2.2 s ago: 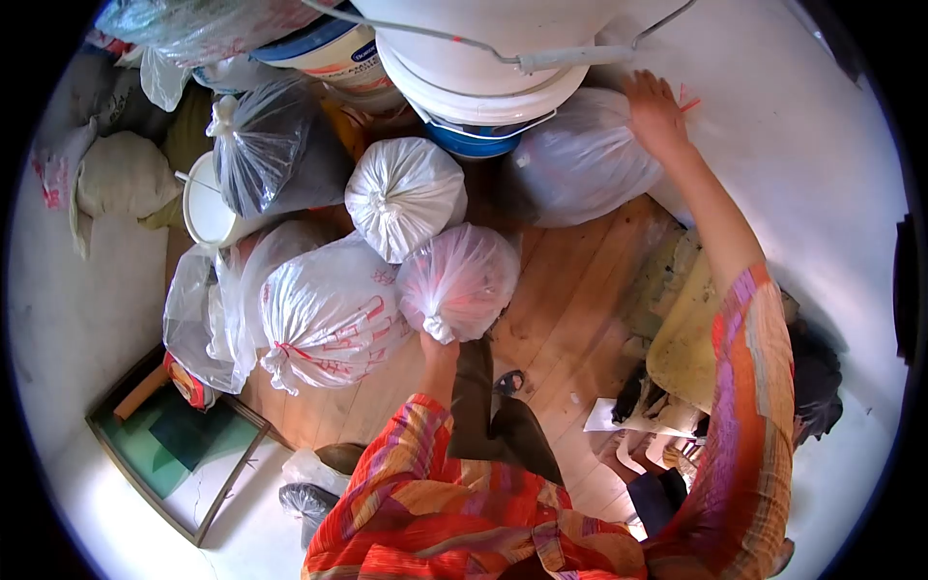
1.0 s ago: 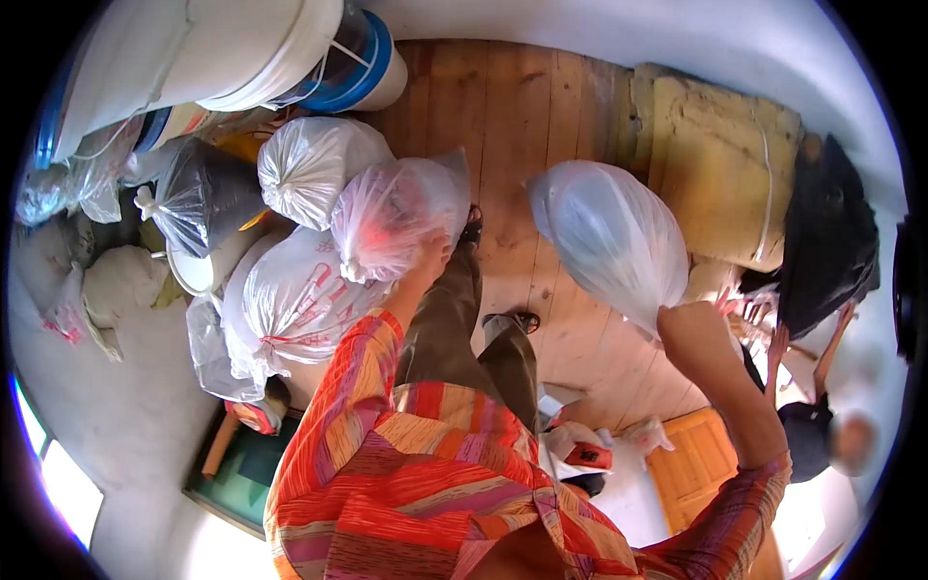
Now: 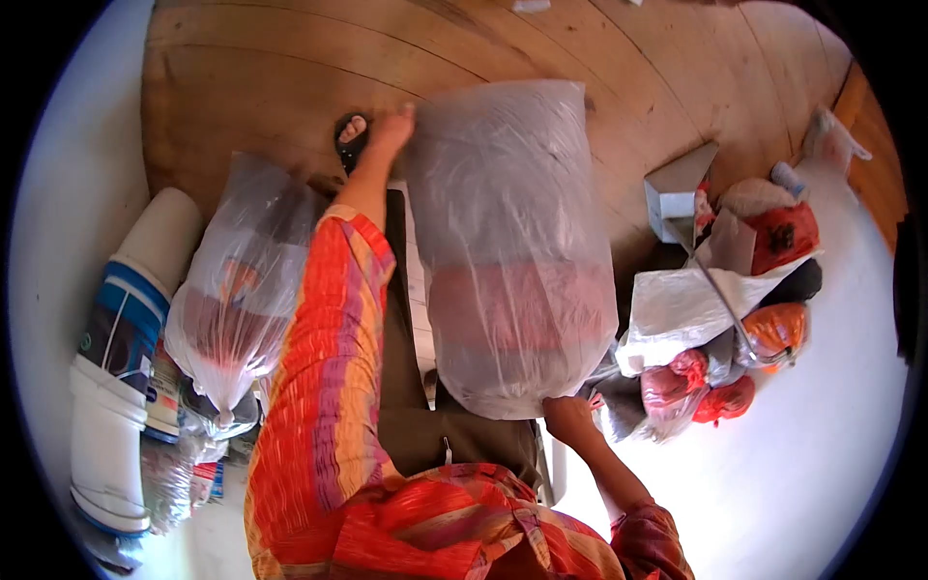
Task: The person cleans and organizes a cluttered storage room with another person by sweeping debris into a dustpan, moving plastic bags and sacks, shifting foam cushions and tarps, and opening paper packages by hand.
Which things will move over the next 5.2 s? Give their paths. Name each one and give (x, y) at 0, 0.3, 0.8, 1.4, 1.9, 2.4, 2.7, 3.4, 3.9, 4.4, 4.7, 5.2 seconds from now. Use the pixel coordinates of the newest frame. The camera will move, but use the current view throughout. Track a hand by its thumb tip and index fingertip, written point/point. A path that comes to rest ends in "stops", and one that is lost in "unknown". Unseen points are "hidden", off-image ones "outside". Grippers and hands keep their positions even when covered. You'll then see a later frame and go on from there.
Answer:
translucent white plastic bag of clothes with red tie: (510, 246) (506, 243) (499, 247) (505, 260) (258, 322) (104, 252) (100, 236) (103, 228) stops
left hand: (421, 111)/(401, 109) (572, 376)/(580, 367) (567, 154)/(554, 141) (378, 262)/(357, 238) (282, 363)/(340, 336) (121, 318)/(108, 309) (106, 304)/(101, 292) (98, 328)/(99, 312) (231, 378)/(239, 366) (397, 521)/(398, 506) (427, 539)/(426, 513) (179, 179)/(173, 155)
right hand: (551, 414)/(552, 413) (543, 414)/(546, 416) (536, 412)/(536, 411) (554, 445)/(560, 431) unknown

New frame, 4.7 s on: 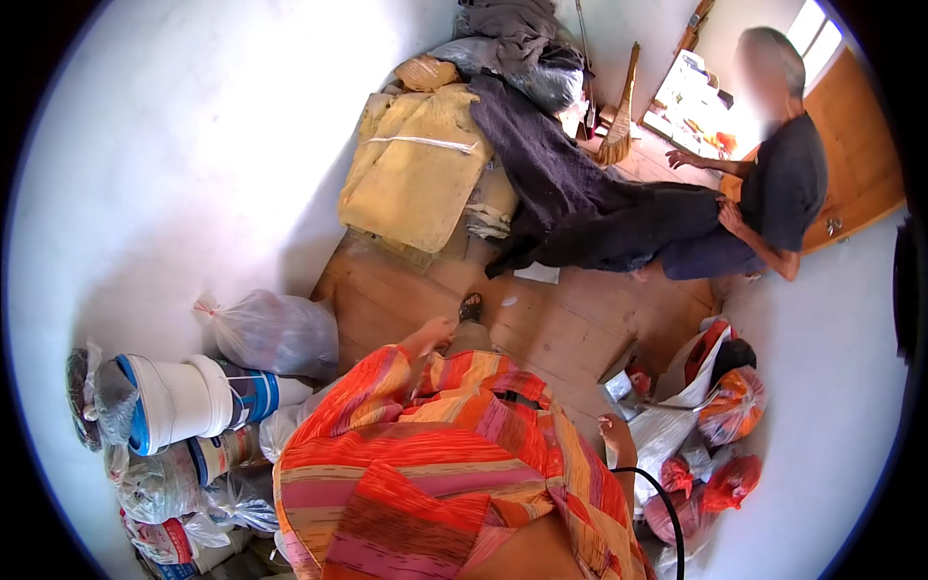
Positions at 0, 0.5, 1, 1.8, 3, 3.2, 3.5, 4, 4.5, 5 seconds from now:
large dark cloth tarp: (548, 181) (548, 181) (548, 181) (548, 181) (581, 152) (600, 171) (647, 169) (661, 232) (618, 205) (618, 205)
left hand: (456, 325)/(456, 326) (421, 291)/(420, 288) (426, 231)/(428, 230) (482, 277)/(487, 279) (601, 125)/(595, 136) (657, 150)/(657, 159) (623, 145)/(635, 150) (498, 168)/(497, 172) (537, 132)/(535, 139) (556, 131)/(552, 140)
right hand: (605, 424)/(602, 419) (600, 311)/(597, 310) (615, 284)/(611, 284) (671, 237)/(666, 239) (611, 198)/(602, 214) (633, 140)/(614, 139) (721, 118)/(708, 114) (735, 209)/(729, 207) (616, 87)/(615, 86) (574, 103)/(576, 92)

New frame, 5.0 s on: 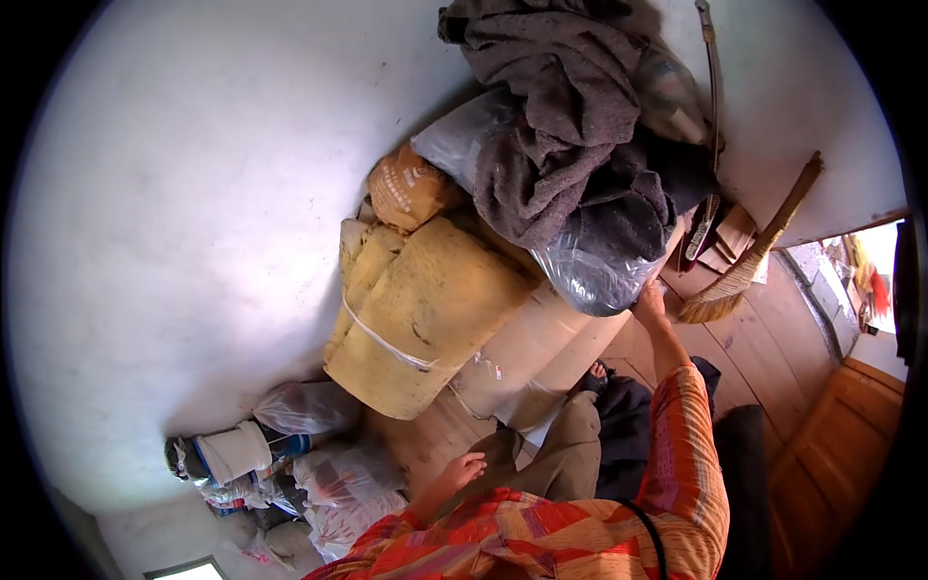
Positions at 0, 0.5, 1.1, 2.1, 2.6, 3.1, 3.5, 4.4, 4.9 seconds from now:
clear plastic bag of grey and red clothes: (573, 254) (581, 261) (445, 270) (379, 577) (349, 569) (363, 572) (327, 549) (361, 506) (372, 502)
left hand: (481, 462)/(484, 456) (491, 467)/(495, 460) (495, 458)/(502, 451) (497, 474)/(511, 474) (465, 491)/(480, 491) (377, 538)/(391, 532) (341, 523)/(353, 514) (346, 491)/(346, 482) (362, 524)/(361, 513)
right hand: (632, 299)/(650, 270) (630, 292)/(632, 277) (547, 321)/(560, 317) outside outside outside (317, 578)/outside (369, 556)/(373, 557) (369, 553)/(377, 554)

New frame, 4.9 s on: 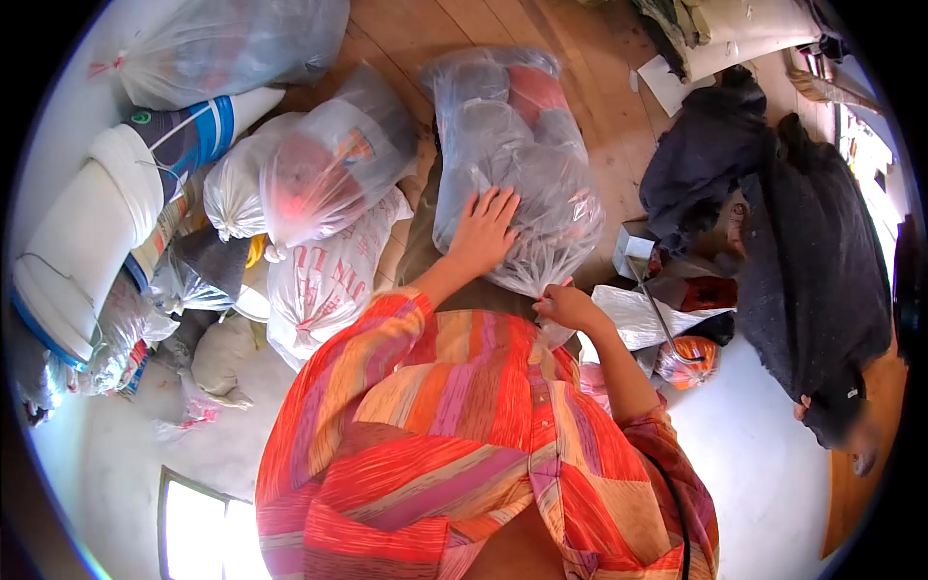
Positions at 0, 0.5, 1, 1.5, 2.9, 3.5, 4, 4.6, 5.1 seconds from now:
clear plastic bag of grey and red clothes: (515, 167) (520, 166) (529, 168) (510, 164) (332, 169) outside outside outside outside
left hand: (519, 230)/(518, 197) (436, 121)/(418, 111) (535, 245)/(548, 222) (447, 268)/(445, 251) (335, 185)/(384, 176) (257, 70)/(257, 36) (211, 30)/(237, 7) (197, 8)/outside (311, 63)/(318, 63)
right hand: (543, 305)/(552, 301) (620, 183)/(629, 173) (573, 272)/(583, 274) (533, 264)/(545, 277) (183, 546)/outside unknown

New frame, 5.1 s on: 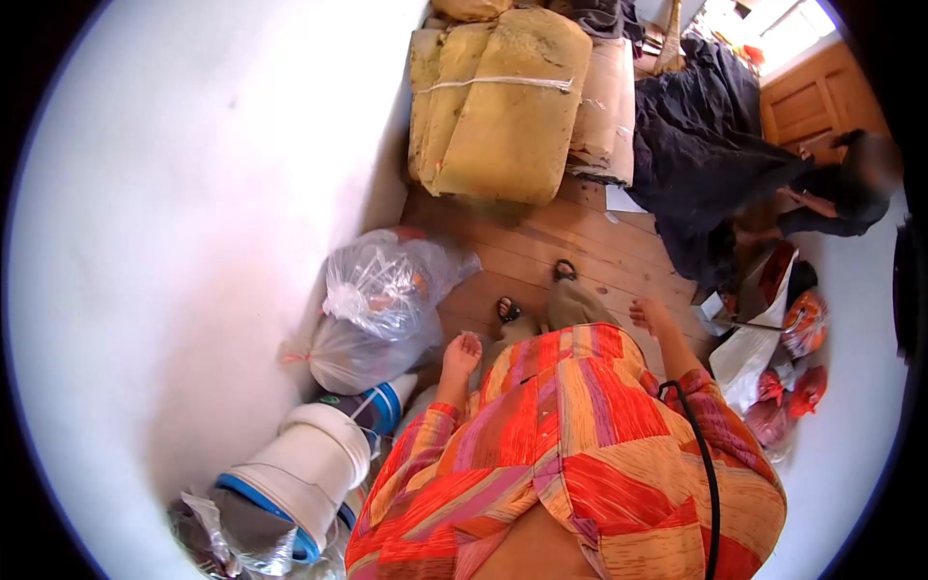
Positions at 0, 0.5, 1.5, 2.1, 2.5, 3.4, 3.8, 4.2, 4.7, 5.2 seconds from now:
straw hand broom: (670, 43) (670, 43) (670, 43) (670, 43) (670, 43) (670, 43) (670, 43) (649, 14) (650, 19) (658, 16)
orange bag with white print: (471, 7) (471, 7) (471, 7) (471, 7) (471, 7) (471, 7) (471, 7) (471, 7) (468, 2) (447, 15)
left hand: (460, 334)/(464, 332) (503, 258)/(502, 258) (571, 140)/(568, 146) (545, 158)/(548, 161) (579, 141)/(578, 144) (653, 125)/(650, 133) (661, 138)/(658, 147) (643, 68)/(642, 73) outside outside
right hand: (636, 300)/(631, 301) (685, 289)/(679, 289) (739, 249)/(732, 249) (745, 210)/(739, 211) (753, 137)/(748, 138) (670, 14)/(679, 13) (652, 4)/(655, 6) (632, 4)/outside (635, 5)/(637, 1) (658, 0)/outside

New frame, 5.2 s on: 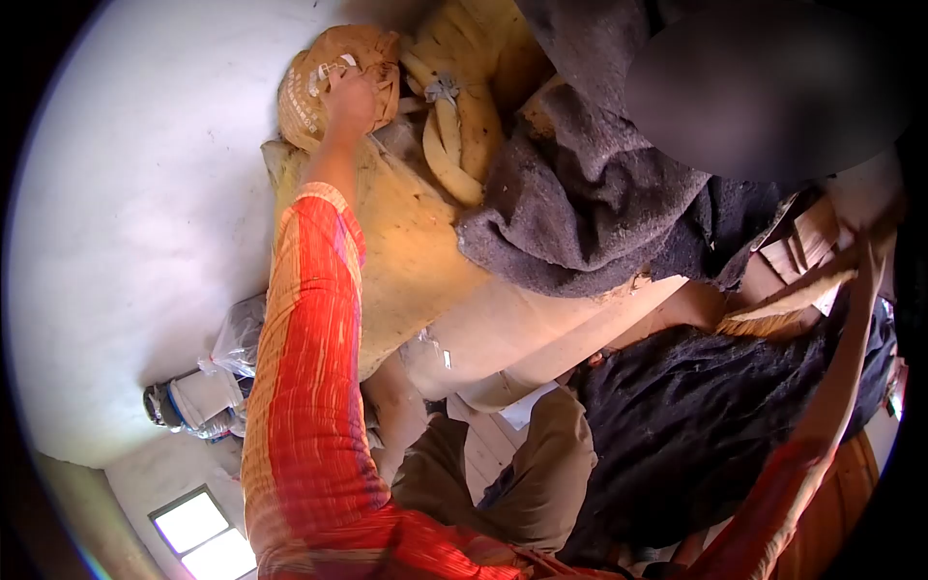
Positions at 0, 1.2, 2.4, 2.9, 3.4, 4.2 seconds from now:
straw hand broom: (812, 287) outside (348, 318) stops
orange bag with white print: (338, 87) (220, 195) (432, 396) (456, 395) (397, 427) (304, 332)
left hand: (370, 89)/(372, 76) (116, 251)/(116, 236) (350, 383)/(351, 369) (409, 371)/(425, 385) (346, 453)/(356, 447) (262, 389)/(263, 383)

